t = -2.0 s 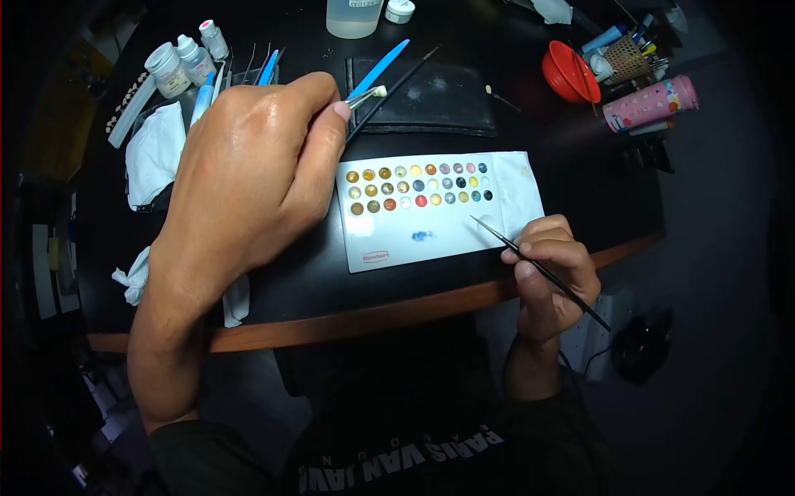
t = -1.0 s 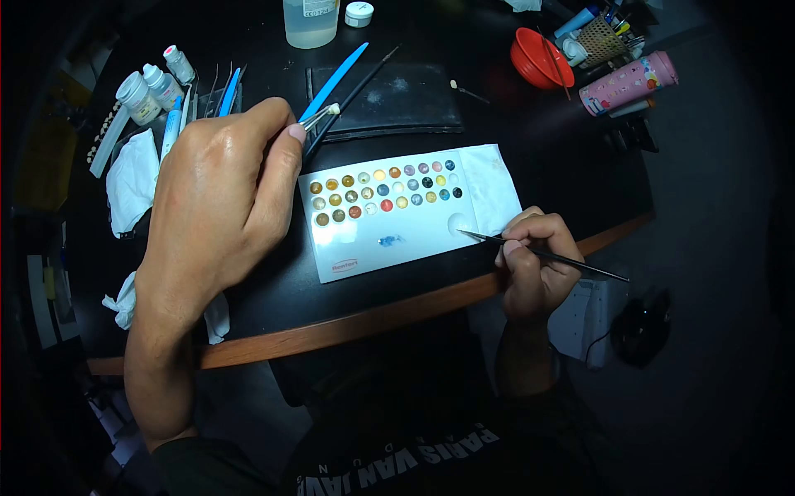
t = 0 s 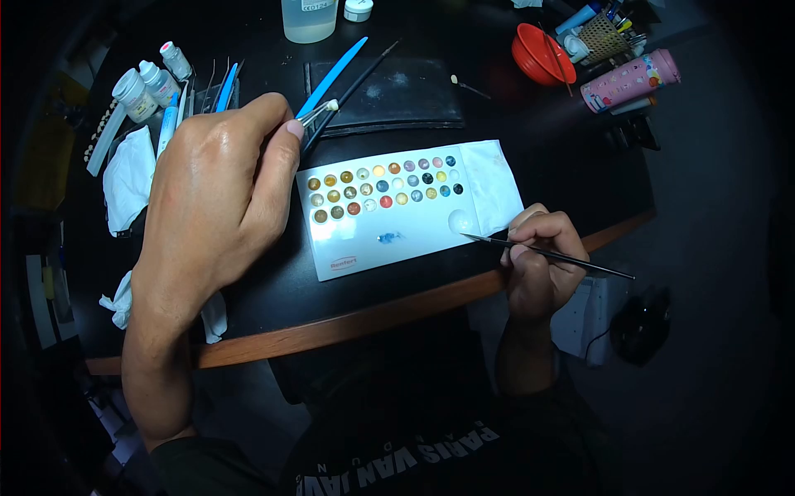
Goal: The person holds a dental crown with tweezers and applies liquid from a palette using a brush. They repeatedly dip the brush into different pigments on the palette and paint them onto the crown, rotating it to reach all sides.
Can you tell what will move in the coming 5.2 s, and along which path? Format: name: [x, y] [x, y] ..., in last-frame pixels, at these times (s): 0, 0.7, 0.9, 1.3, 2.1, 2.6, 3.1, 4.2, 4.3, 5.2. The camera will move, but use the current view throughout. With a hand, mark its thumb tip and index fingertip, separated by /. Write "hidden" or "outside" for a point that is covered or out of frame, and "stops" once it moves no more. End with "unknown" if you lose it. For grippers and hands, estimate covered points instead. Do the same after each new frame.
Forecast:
thin black paintbrush: [549, 254] [552, 260] [552, 261] [553, 264] [377, 73] [379, 97] [379, 107] stops
metal tweezers: [308, 117] [309, 117] [309, 118] [308, 117] [241, 73] [232, 71] [234, 74] [220, 85] [224, 84] [250, 79]
small ivory dental crown: [333, 105] [332, 106] [332, 106] [330, 106] [262, 55] [244, 60] [244, 66] [230, 74] [235, 72] [262, 70]
left hand: [290, 128]/[276, 153] [294, 123]/[268, 157] [294, 121]/[268, 157] [292, 123]/[269, 155] [216, 87]/[214, 116] [211, 89]/[210, 92] [219, 93]/[212, 85] [223, 96]/[214, 80] [220, 98]/[211, 82] [224, 103]/[219, 104]
right hand: [516, 250]/[516, 239] [525, 256]/[524, 245] [526, 259]/[524, 248] [527, 260]/[526, 248] [328, 126]/[330, 122] [319, 153]/[327, 147] [315, 159]/[324, 154] stops

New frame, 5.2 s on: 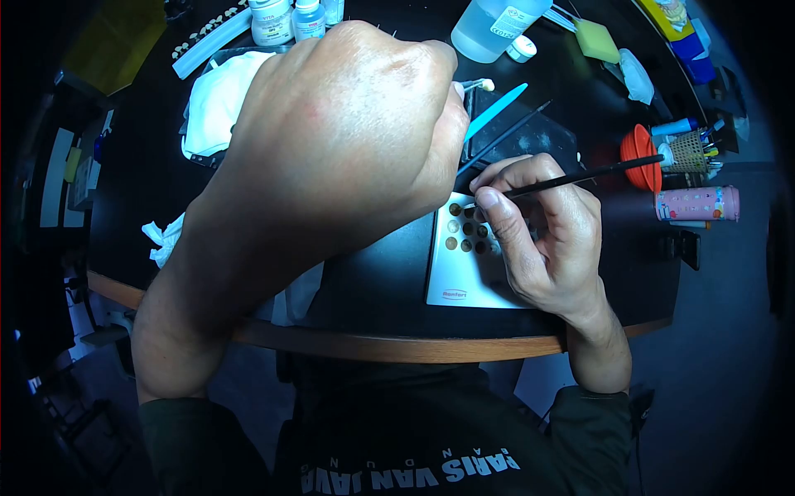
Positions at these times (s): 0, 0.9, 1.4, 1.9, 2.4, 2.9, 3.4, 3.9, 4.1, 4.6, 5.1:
thin black paintbrush: [563, 181] [564, 181] [564, 181] [650, 170] [653, 235] [639, 234] [635, 236] [625, 256] [611, 288] [599, 294] [589, 296]
metal tweezers: [468, 86] [467, 86] [468, 87] [469, 98] [491, 141] [500, 169] [497, 177] [497, 187] [498, 195] [494, 200] [487, 204]
small ivory dental crown: [487, 86] [487, 85] [487, 87] [499, 95] [521, 151] [523, 192] [516, 194] [513, 201] [512, 209] [505, 213] [497, 217]
left hand: [431, 90]/[416, 86] [435, 90]/[411, 100] [434, 91]/[409, 101] [444, 100]/[420, 117] [480, 149]/[468, 138] [484, 172]/[476, 157] [470, 176]/[473, 163] [466, 182]/[495, 162] [468, 189]/[502, 167] [466, 197]/[497, 171] [458, 199]/[485, 175]

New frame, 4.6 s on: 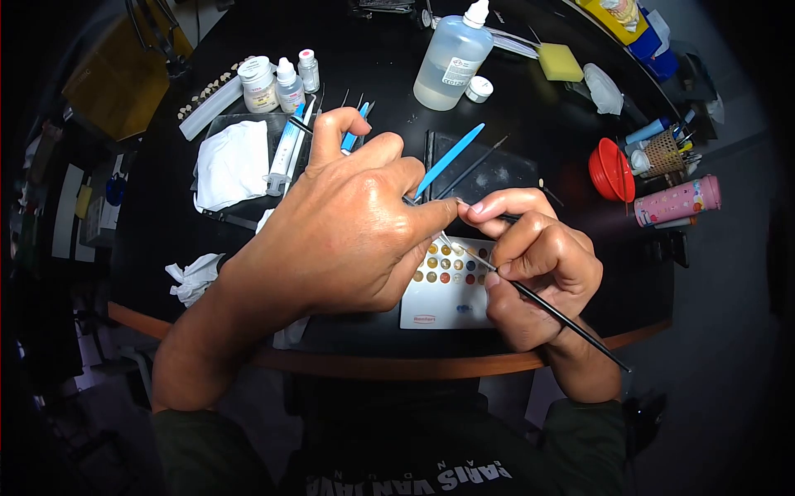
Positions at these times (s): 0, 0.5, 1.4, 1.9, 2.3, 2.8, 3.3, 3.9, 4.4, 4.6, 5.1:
thin black paintbrush: [543, 304] [533, 307] [537, 307] [538, 307] [535, 310] [538, 312] [517, 252] [514, 255] [514, 258] [515, 258] [534, 273]
metal tweezers: [442, 236] [438, 240] [440, 241] [439, 240] [440, 241] [442, 240] [404, 175] [412, 186] [413, 189] [413, 191] [427, 218]
small ivory dental crown: [453, 246] [448, 249] [449, 250] [450, 250] [450, 252] [452, 251] [419, 182] [426, 193] [426, 196] [426, 198] [439, 226]
left hand: [419, 236]/[444, 212] [413, 238]/[435, 216] [413, 238]/[439, 215] [417, 238]/[439, 217] [414, 237]/[436, 216] [418, 237]/[442, 214] [367, 172]/[382, 152] [375, 181]/[389, 161] [375, 184]/[389, 162] [377, 187]/[392, 165] [404, 211]/[423, 190]
right hand: [490, 267]/[512, 276] [479, 272]/[503, 279] [481, 272]/[507, 279] [479, 271]/[509, 279] [474, 275]/[507, 284] [480, 273]/[508, 284] [459, 254]/[454, 247] [455, 258]/[446, 249] [453, 258]/[446, 249] [456, 258]/[451, 249] [481, 250]/[502, 250]

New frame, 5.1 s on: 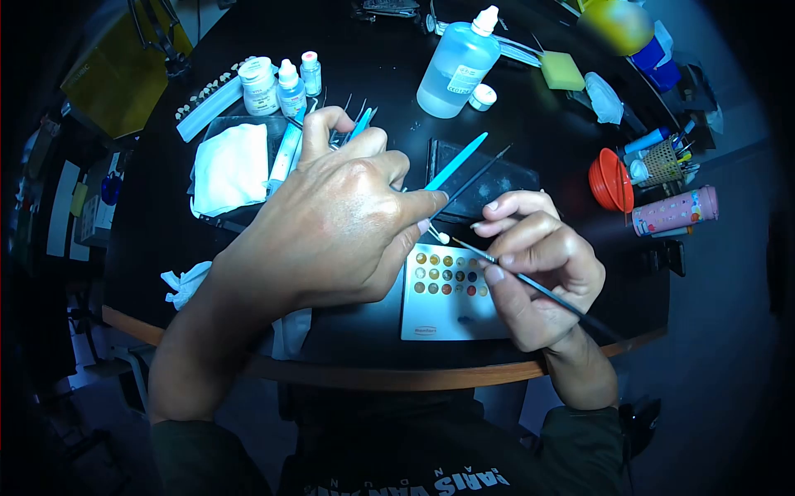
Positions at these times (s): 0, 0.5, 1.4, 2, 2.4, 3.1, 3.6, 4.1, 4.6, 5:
thin black paintbrush: [539, 288] [533, 316] [532, 317] [532, 323] [513, 333] [548, 325] [546, 323] [547, 323] [545, 325] [546, 330]
metal tweezers: [431, 229] [442, 245] [443, 248] [443, 250] [451, 244] [449, 259] stops
small ivory dental crown: [443, 238] [452, 256] [455, 259] [456, 260] [462, 255] [461, 268] stops
left hand: [408, 222]/[427, 201] [419, 240]/[438, 220] [417, 243]/[443, 221] [415, 245]/[444, 220] [430, 240]/[452, 216] [422, 252]/[449, 227] stops
right hand: [486, 264]/[508, 265] [485, 280]/[505, 288] [486, 283]/[509, 295] [479, 296]/[504, 303] [460, 308]/[465, 310] [496, 295]/[522, 303] [492, 292]/[519, 302] [489, 292]/[517, 302] [486, 295]/[517, 305] [486, 296]/[519, 310]

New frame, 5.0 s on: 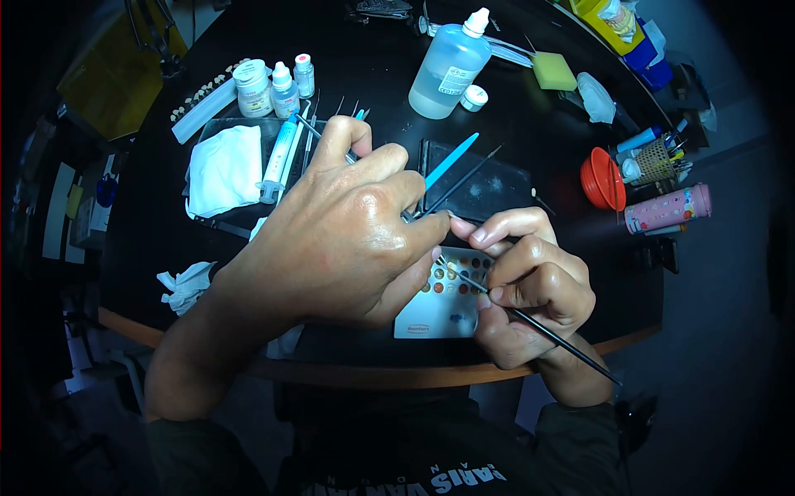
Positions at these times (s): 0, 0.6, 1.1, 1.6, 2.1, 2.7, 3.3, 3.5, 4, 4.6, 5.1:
right hand: [477, 294]/[510, 306] [486, 290]/[515, 301] [486, 293]/[516, 302] [488, 293]/[517, 301] [490, 290]/[515, 298] [489, 290]/[511, 298] [492, 293]/[519, 298] [491, 290]/[519, 297] [491, 292]/[521, 299] [495, 294]/[521, 302] [481, 288]/[506, 298]

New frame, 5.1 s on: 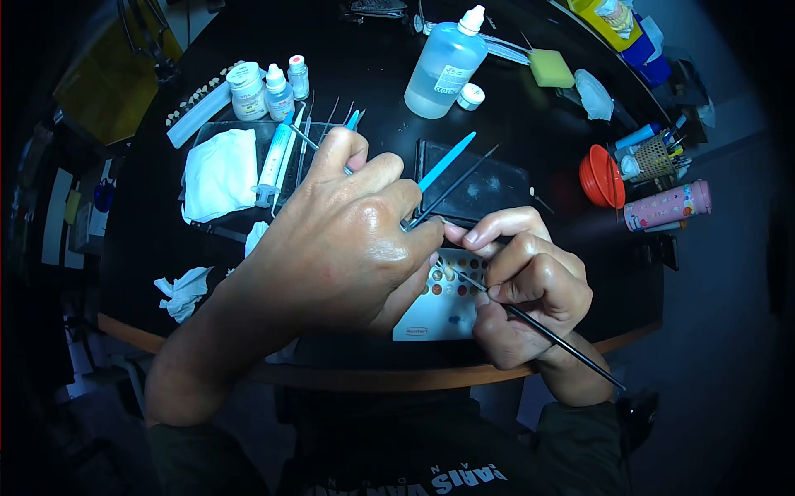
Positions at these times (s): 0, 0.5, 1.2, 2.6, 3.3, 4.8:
metal tweezers: [440, 264] [439, 264] [449, 259] [448, 263] [441, 265] [456, 259]
small ivory dental crown: [450, 272] [448, 271] [461, 269] [458, 271] [451, 273] [467, 268]
left hand: [411, 256]/[429, 231] [410, 257]/[428, 232] [419, 254]/[447, 226] [419, 256]/[442, 229] [409, 258]/[430, 231] [431, 253]/[453, 226]
right hand: [479, 291]/[505, 300] [476, 294]/[504, 304] [489, 300]/[518, 308] [492, 293]/[517, 301] [478, 293]/[504, 300] [493, 298]/[523, 308]

